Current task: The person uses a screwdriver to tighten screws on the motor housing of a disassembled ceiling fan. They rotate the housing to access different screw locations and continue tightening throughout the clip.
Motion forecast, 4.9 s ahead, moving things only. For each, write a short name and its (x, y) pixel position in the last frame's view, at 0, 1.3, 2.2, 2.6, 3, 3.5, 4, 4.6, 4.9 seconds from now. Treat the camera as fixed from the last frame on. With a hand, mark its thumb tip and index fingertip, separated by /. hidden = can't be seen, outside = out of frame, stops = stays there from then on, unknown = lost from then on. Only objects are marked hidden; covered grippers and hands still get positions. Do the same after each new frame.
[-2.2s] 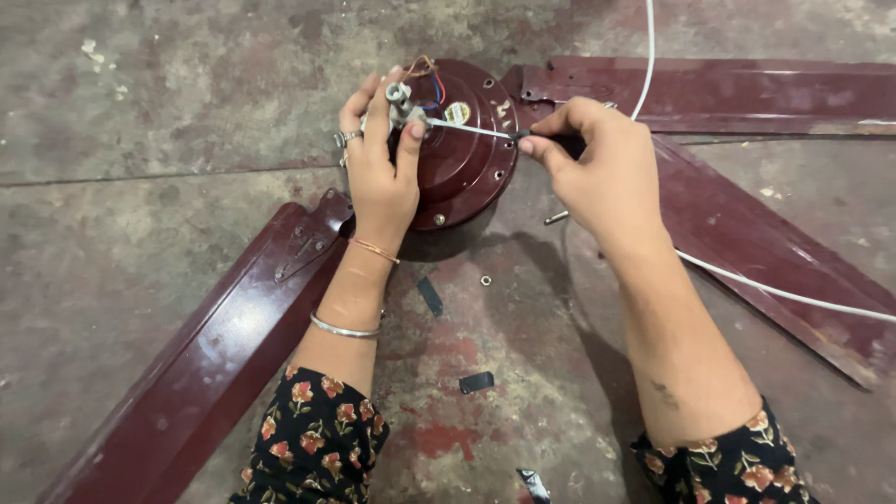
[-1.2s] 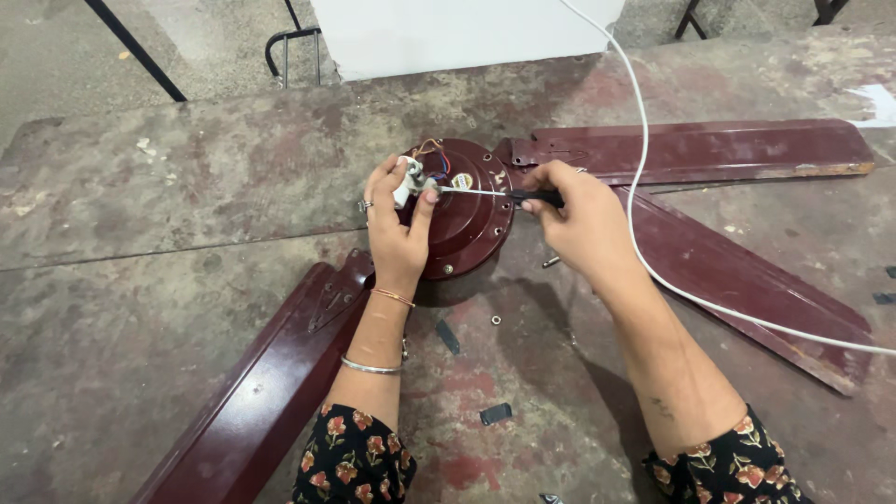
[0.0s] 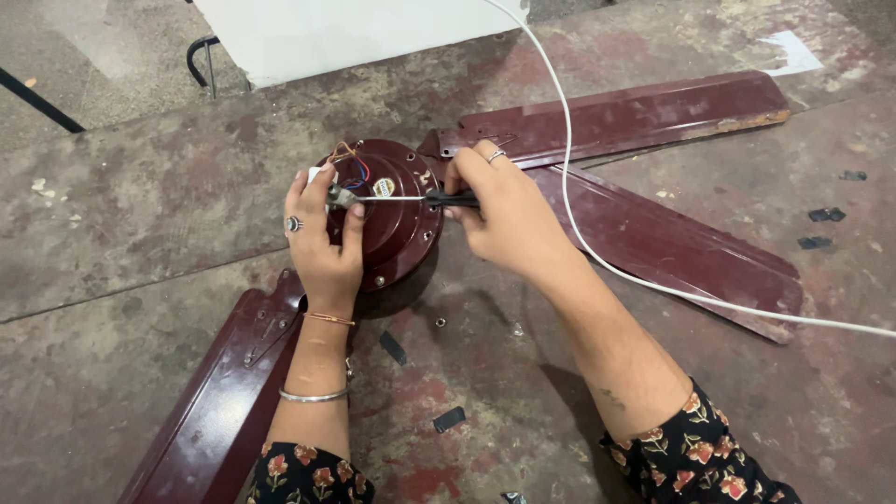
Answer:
black-handled screwdriver: (420, 199) (424, 198) (430, 243) (446, 245) (419, 259) (424, 261) (416, 269) (407, 262) (415, 262)
round maroon fan motor housing: (375, 214) (377, 218) (360, 237) (364, 233) (358, 236) (360, 243) (363, 234) stops
left hand: (358, 204)/(328, 170) (354, 215)/(330, 171) (301, 285)/(295, 258) (324, 289)/(305, 266) (369, 290)/(300, 255) (352, 256)/(276, 216) (350, 243)/(328, 219) (355, 238)/(330, 214) (356, 234)/(325, 211)
right hand: (450, 211)/(459, 185) (448, 202)/(458, 184) (439, 256)/(458, 248) (455, 265)/(475, 256) (431, 281)/(435, 269) (431, 282)/(431, 263) (426, 292)/(438, 275) (428, 288)/(425, 273) (428, 290)/(431, 273)

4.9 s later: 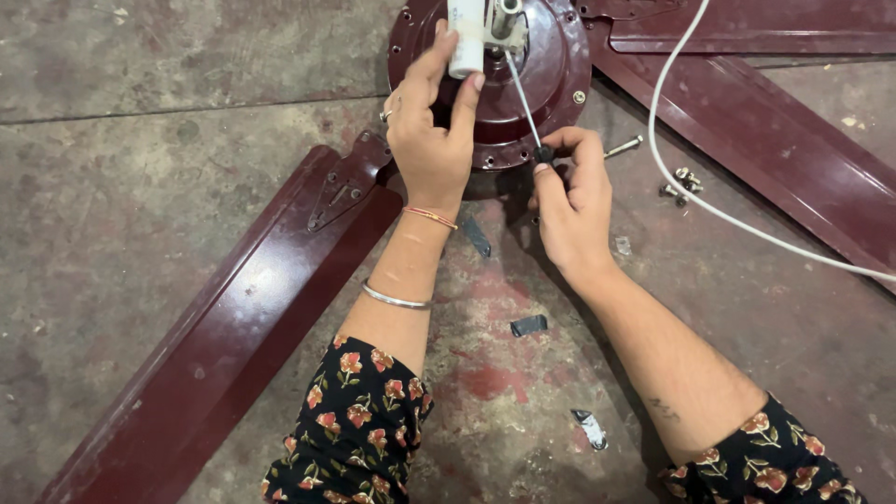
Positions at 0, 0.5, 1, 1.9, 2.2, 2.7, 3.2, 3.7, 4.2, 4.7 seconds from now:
black-handled screwdriver: (533, 130) (575, 109) (555, 108) (547, 103) (546, 111) (548, 122) (546, 118) (552, 119) (548, 118) (544, 117)
left hand: (478, 78)/(450, 37) (484, 85)/(447, 31) (488, 85)/(458, 40) (520, 113)/(470, 38) (503, 100)/(454, 37) (476, 91)/(439, 49) stops
right hand: (541, 166)/(549, 147) (556, 146)/(581, 129) (557, 144)/(572, 128) (558, 138)/(573, 123) (559, 139)/(574, 122) (555, 147)/(590, 116) (553, 142)/(591, 119) (559, 142)/(602, 117) (557, 141)/(599, 119) (554, 143)/(587, 113)

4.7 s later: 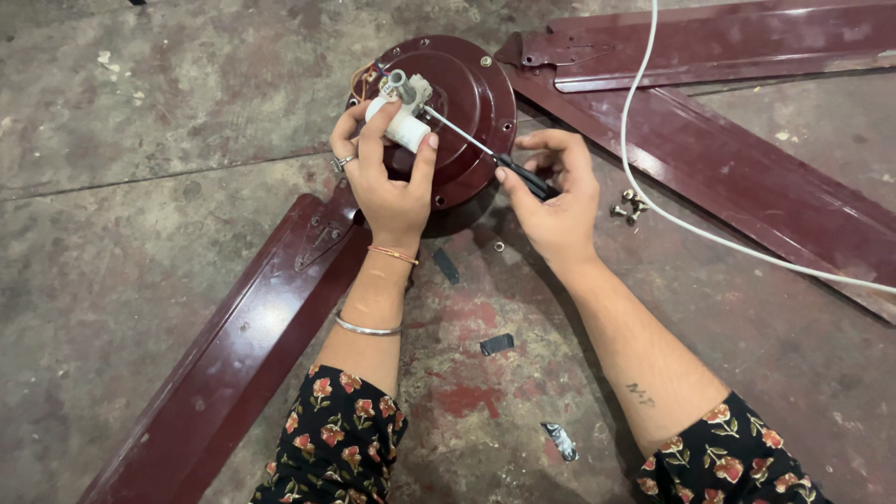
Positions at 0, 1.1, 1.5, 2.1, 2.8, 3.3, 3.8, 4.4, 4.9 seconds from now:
black-handled screwdriver: (491, 154) (505, 132) (482, 145) (502, 132) (491, 139) (490, 139) stops
right hand: (504, 176)/(529, 147) (517, 129)/(527, 126) (484, 159)/(506, 132) (514, 157)/(519, 129) (508, 160)/(505, 129) (507, 162)/(506, 137) (495, 159)/(510, 132) (494, 155)/(511, 131) (490, 143)/(498, 134)

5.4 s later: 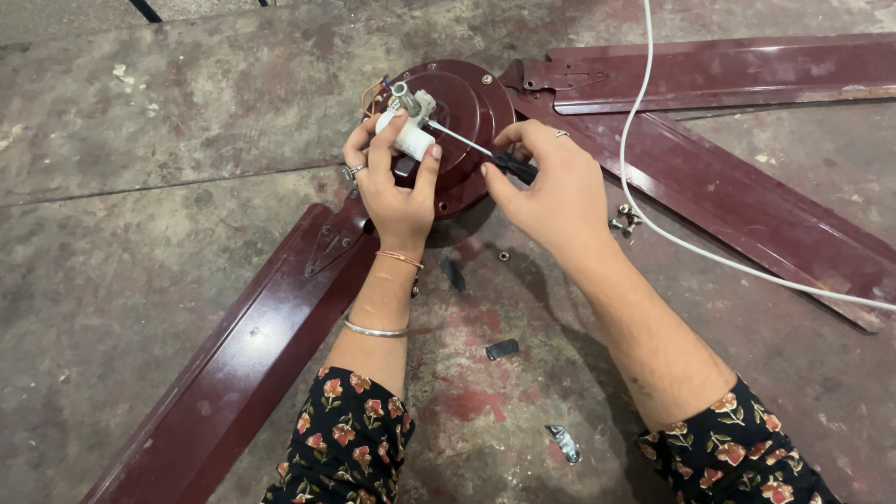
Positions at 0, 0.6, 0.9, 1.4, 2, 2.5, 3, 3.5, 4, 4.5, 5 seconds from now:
left hand: (434, 148)/(401, 114) (433, 142)/(390, 90) (434, 146)/(395, 100) stops
right hand: (486, 169)/(502, 141) (490, 169)/(503, 149) (490, 175)/(503, 151) (487, 159)/(503, 160) (490, 159)/(495, 162) (478, 179)/(501, 163) (483, 164)/(498, 171) (504, 151)/(513, 150) (499, 149)/(512, 143) (498, 152)/(513, 145) (492, 154)/(504, 153)

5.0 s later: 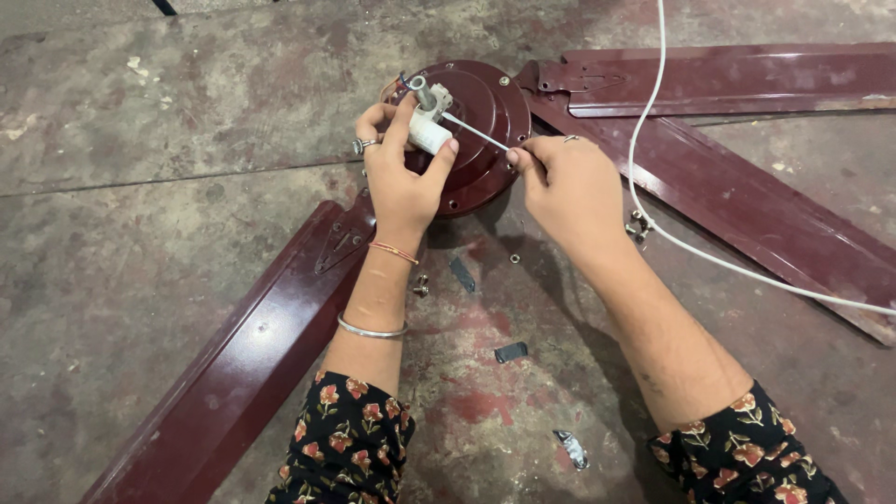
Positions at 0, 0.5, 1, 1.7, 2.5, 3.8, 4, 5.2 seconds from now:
black-handled screwdriver: (504, 148) (502, 148) (501, 147) (496, 151) (497, 152) (528, 149) (531, 147) (501, 153)
left hand: (452, 144)/(416, 96) (451, 145)/(415, 96) (453, 145)/(415, 96) (447, 142)/(396, 85) (452, 142)/(410, 80) (455, 150)/(426, 82) (456, 154)/(429, 88) (447, 130)/(406, 85)
right hand: (506, 151)/(518, 151) (507, 150)/(520, 147) (505, 158)/(529, 149) (495, 173)/(513, 159) (493, 171)/(512, 151) (534, 158)/(559, 153) (539, 158)/(562, 149) (514, 171)/(519, 153)

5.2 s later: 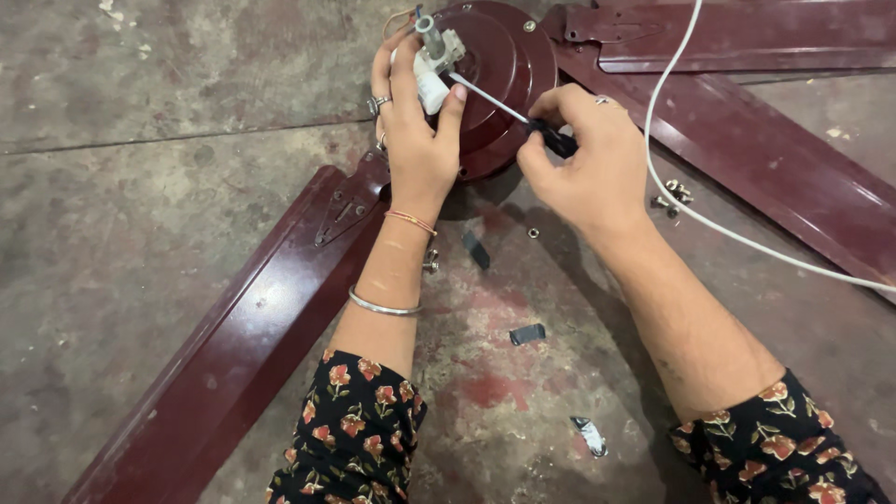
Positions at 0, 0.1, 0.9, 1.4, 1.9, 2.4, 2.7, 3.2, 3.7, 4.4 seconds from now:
black-handled screwdriver: (519, 116) (521, 113) (519, 116) (514, 115) (500, 122) (508, 120) stops
left hand: (458, 88)/(410, 34) (458, 86)/(411, 35) (458, 86)/(410, 37) (459, 92)/(413, 38) (448, 88)/(413, 34) (451, 85)/(396, 25) (448, 88)/(385, 35) (451, 89)/(411, 71) stops
right hand: (534, 137)/(541, 116) (537, 134)/(544, 115) (534, 135)/(540, 123) (528, 136)/(535, 118) (511, 142)/(520, 125) (515, 119)/(533, 119) (512, 127)/(535, 123) (518, 135)/(546, 124) stops

